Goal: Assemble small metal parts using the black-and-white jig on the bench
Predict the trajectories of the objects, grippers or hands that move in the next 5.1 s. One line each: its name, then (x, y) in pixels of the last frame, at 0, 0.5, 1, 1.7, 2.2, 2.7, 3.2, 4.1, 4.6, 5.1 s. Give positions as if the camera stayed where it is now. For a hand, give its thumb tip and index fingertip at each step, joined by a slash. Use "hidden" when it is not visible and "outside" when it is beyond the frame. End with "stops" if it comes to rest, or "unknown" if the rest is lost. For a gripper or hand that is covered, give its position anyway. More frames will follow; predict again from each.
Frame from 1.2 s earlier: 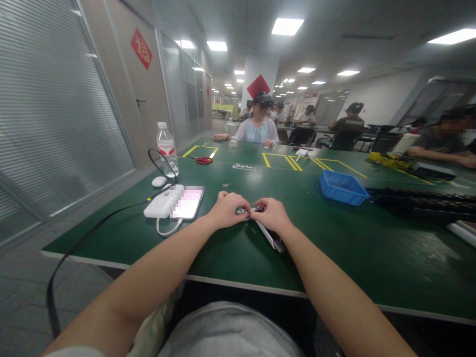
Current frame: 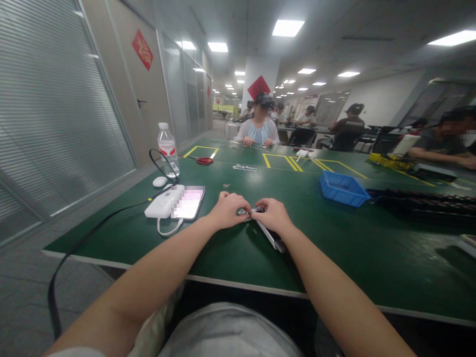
black-and-white jig: (269, 233) (268, 233) (269, 234) (269, 234) (269, 234) (269, 234) (269, 234) (270, 234) (270, 234) (288, 222)
bunch of small metal parts: (243, 212) (243, 212) (243, 213) (243, 213) (243, 213) (243, 213) (243, 213) (243, 213) (245, 213) (271, 201)
right hand: (254, 214)/(256, 208) (253, 214)/(255, 208) (253, 214)/(255, 209) (253, 214)/(255, 209) (252, 215)/(255, 209) (253, 214)/(255, 209) (253, 215)/(255, 208) (254, 214)/(257, 209) (255, 213)/(257, 208) (279, 203)/(283, 202)

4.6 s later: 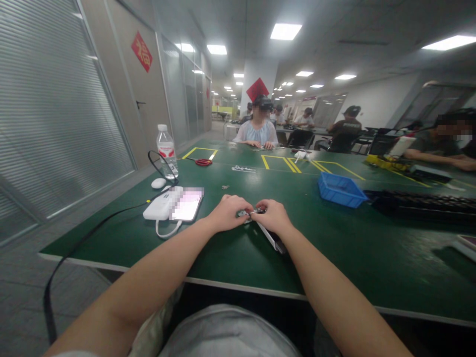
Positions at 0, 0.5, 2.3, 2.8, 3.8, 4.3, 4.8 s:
black-and-white jig: (269, 235) (286, 223) (417, 259) stops
bunch of small metal parts: (244, 214) (270, 202) (385, 234) (380, 232) stops
right hand: (253, 215)/(256, 209) (278, 204)/(281, 203) (389, 229)/(395, 229) (386, 232)/(386, 231) (391, 237)/(384, 230) stops

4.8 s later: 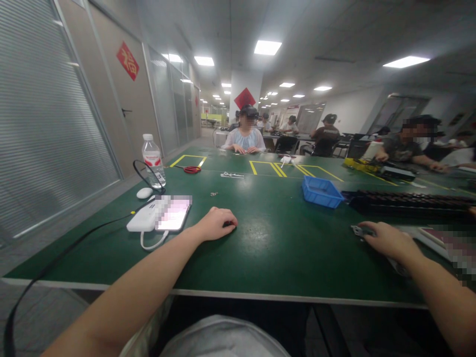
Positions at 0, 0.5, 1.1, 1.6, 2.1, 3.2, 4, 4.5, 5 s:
black-and-white jig: (387, 255) (387, 256) (387, 245) (373, 240) (375, 240) (373, 237) (380, 240) (384, 242) (356, 230)
bunch of small metal parts: (358, 231) (354, 232) (359, 233) (348, 224) (349, 228) (349, 229) (350, 230) (350, 230) hidden
right hand: (366, 233)/(360, 226) (360, 238)/(350, 236) (376, 244)/(383, 252) (368, 236)/(376, 241) (369, 238)/(378, 241) (370, 240)/(372, 233) unknown

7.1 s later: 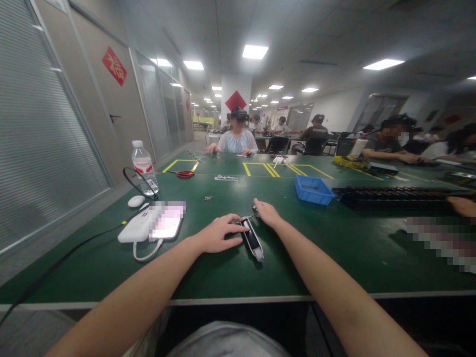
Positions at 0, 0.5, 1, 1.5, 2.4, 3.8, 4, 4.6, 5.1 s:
black-and-white jig: (252, 239) (252, 240) (255, 239) (256, 243) (256, 243) (256, 243) (256, 243) (254, 240) (270, 219)
bunch of small metal parts: (256, 209) (254, 213) (254, 213) (251, 212) (255, 216) (250, 218) (246, 218) (232, 218) (224, 217)
left hand: (241, 241)/(250, 231) (241, 237)/(249, 230) (244, 243)/(254, 232) (241, 233)/(249, 218) (257, 209)/(259, 204) (254, 211)/(252, 202) (248, 212)/(250, 204) (232, 218)/(232, 218) (232, 218)/(231, 220)
right hand: (256, 199)/(253, 206) (281, 194)/(269, 194) (271, 199)/(265, 198) (254, 196)/(253, 195) (278, 194)/(266, 198) (260, 204)/(263, 209) (248, 220)/(257, 225) (243, 234)/(252, 232) (265, 204)/(270, 213)

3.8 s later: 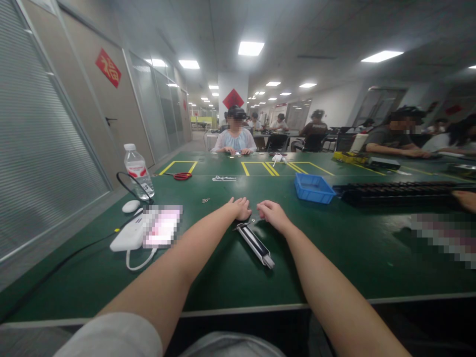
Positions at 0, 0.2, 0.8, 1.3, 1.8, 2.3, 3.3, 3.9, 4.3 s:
black-and-white jig: (255, 244) (255, 244) (252, 244) (270, 221) (267, 222) (251, 238) (244, 250) stops
bunch of small metal parts: (249, 219) (245, 219) (230, 220) (222, 220) (213, 220) stops
left hand: (253, 212)/(251, 203) (246, 213)/(248, 205) (230, 222)/(230, 221) (230, 221)/(228, 223) (251, 234)/(252, 225) (223, 231)/(229, 224) (216, 227)/(221, 211) (209, 222)/(211, 210) (205, 217)/(211, 210)
right hand: (259, 206)/(261, 211) (246, 224)/(256, 228) (241, 238)/(250, 236) (264, 206)/(269, 215) (260, 207)/(267, 216) (241, 224)/(249, 229) (232, 225)/(245, 237) (239, 221)/(245, 231) (240, 222)/(245, 230)

